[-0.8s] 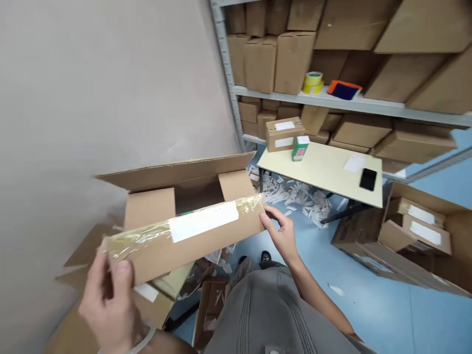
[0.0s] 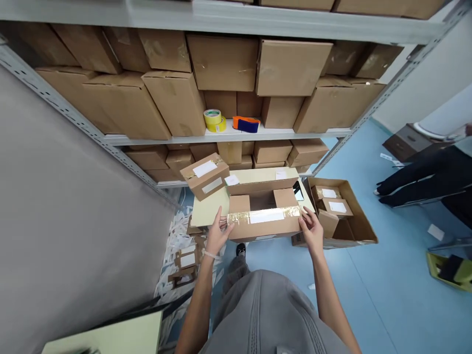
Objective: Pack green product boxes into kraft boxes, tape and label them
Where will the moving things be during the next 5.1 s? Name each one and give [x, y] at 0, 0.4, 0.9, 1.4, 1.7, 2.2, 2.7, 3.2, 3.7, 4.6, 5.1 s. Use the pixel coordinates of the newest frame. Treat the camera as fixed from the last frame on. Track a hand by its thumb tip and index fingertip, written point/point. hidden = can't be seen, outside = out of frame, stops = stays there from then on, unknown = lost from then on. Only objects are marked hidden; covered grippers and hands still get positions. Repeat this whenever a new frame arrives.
kraft box with white label and tape on its flaps: [264, 210] [267, 188] [269, 177] [272, 176] [272, 177] [268, 179] [270, 181] [269, 181] [270, 182] [270, 189] [264, 191]
left hand: [233, 225]/[221, 207] [242, 197]/[232, 182] [245, 186]/[235, 175] [260, 166]/[255, 150] [260, 172]/[258, 161] [252, 179]/[251, 172] [251, 182]/[250, 174] [250, 183]/[249, 175] [250, 185]/[250, 176] [252, 193]/[253, 185] [262, 197]/[260, 187]
right hand: [300, 219]/[304, 208] [298, 191]/[302, 185] [298, 177]/[299, 173] [300, 177]/[298, 175] [297, 179]/[296, 177] [296, 179]/[296, 170] [297, 181]/[295, 171] [295, 180]/[293, 171] [297, 180]/[294, 173] [295, 188]/[292, 183] [290, 191]/[287, 184]

